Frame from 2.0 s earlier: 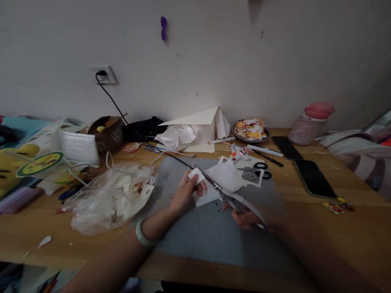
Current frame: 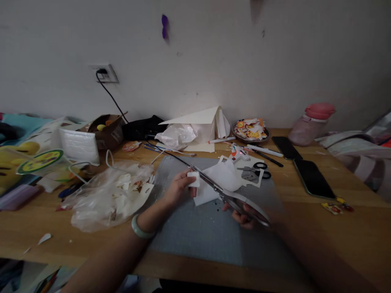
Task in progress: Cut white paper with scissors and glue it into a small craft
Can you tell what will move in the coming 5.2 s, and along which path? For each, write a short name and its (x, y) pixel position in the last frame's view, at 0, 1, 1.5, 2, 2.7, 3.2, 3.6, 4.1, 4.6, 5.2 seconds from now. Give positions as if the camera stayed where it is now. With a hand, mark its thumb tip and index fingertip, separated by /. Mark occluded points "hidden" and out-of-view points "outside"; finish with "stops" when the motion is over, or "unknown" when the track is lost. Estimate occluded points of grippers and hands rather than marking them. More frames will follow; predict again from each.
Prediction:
small plain white paper piece: (194, 179) (190, 168) (190, 170) (189, 169) (189, 169) (191, 170) (195, 173) stops
left hand: (197, 179)/(196, 183) (193, 168)/(191, 171) (193, 170)/(192, 171) (192, 168)/(192, 172) (192, 168)/(191, 170) (195, 170)/(191, 171) (195, 171)/(195, 170) (198, 173)/(194, 173) stops

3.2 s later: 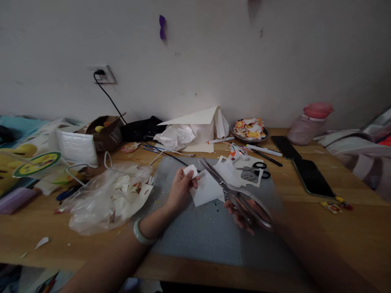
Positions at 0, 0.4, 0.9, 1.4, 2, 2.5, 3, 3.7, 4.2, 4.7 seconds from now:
small plain white paper piece: (191, 171) (194, 174) (191, 174) (193, 177) (192, 175) (194, 177) stops
left hand: (194, 171)/(190, 172) (194, 171)/(195, 171) (197, 173)/(194, 173) (200, 176)/(197, 176) (199, 175)/(196, 176) (201, 176)/(197, 177) (204, 179)/(200, 179) stops

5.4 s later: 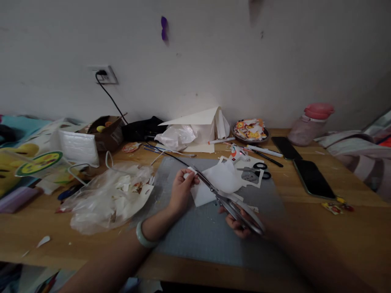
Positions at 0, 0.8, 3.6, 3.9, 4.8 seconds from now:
large silver scissors: (222, 198) (221, 198) (235, 181) stops
small plain white paper piece: (189, 173) (192, 175) (203, 184) (205, 184) (195, 176)
left hand: (195, 173)/(191, 174) (198, 175)/(194, 176) (214, 192)/(208, 181) (213, 188)/(206, 182) (196, 176)/(194, 177)
right hand: (243, 214)/(221, 214) (231, 219)/(219, 214) (208, 199)/(206, 194) (214, 184)/(213, 186) (223, 195)/(219, 195)

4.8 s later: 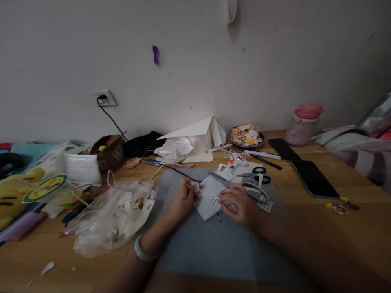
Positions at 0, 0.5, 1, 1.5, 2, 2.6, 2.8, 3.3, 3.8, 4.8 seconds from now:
small plain white paper piece: (195, 186) (210, 202) hidden hidden hidden hidden hidden hidden hidden hidden
small white grid-patterned craft piece: (216, 201) (213, 199) (211, 198) (211, 201) (214, 202) (206, 194) (205, 198) (206, 202) (206, 205) (208, 207)
white hot glue gun: (238, 160) (238, 160) (238, 160) (221, 152) (221, 123) (240, 159) (241, 166) (232, 180) (230, 187) (228, 194)
left hand: (195, 187)/(194, 187) (215, 206)/(216, 205) (212, 195)/(207, 204) (211, 198)/(209, 208) (213, 199)/(209, 209) (203, 191)/(203, 199) (205, 193)/(201, 201) (206, 196)/(200, 203) (207, 198)/(201, 206) (207, 200)/(202, 208)
right hand: (223, 204)/(220, 204) (219, 206)/(216, 207) (230, 167)/(229, 167) (219, 160)/(217, 161) (212, 129)/(213, 129) (242, 171)/(243, 163) (240, 182)/(242, 174) (234, 187)/(238, 177) (234, 189)/(234, 186) (234, 191)/(230, 188)

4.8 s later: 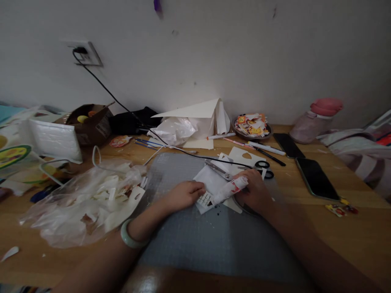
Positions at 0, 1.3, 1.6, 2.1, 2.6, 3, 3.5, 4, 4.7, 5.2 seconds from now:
white hot glue gun: (232, 188) (231, 191) (231, 191) (234, 187) (235, 186) (232, 187) (230, 191) (232, 189) (230, 191) (228, 196)

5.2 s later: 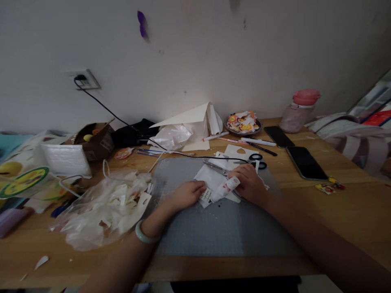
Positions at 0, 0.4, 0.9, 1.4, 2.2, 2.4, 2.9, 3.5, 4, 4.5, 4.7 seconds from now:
small plain white paper piece: hidden hidden hidden hidden hidden hidden hidden hidden hidden (225, 179) (231, 166)
small white grid-patterned craft piece: (206, 195) (206, 195) (206, 194) (206, 189) (215, 192) (214, 193) (214, 208) (212, 199) (213, 195) (215, 191) (208, 179)
white hot glue gun: (225, 188) (227, 186) (230, 181) (241, 158) (237, 157) (231, 159) (232, 155) stops
left hand: (206, 188)/(202, 196) (206, 188)/(202, 196) (206, 188)/(202, 196) (206, 183)/(200, 192) (214, 185)/(211, 195) (212, 185)/(210, 195) (212, 198)/(212, 207) (210, 190)/(214, 200) (210, 188)/(212, 197) (211, 184)/(208, 193) (205, 176)/(203, 184)
right hand: (234, 180)/(228, 180) (235, 178)/(229, 177) (238, 174)/(234, 173) (239, 167)/(241, 159) (239, 162)/(238, 163) (238, 164)/(239, 161) (220, 189)/(222, 197) (221, 194)/(224, 193) (226, 181)/(226, 187) (228, 180)/(232, 183) (234, 171)/(236, 173)

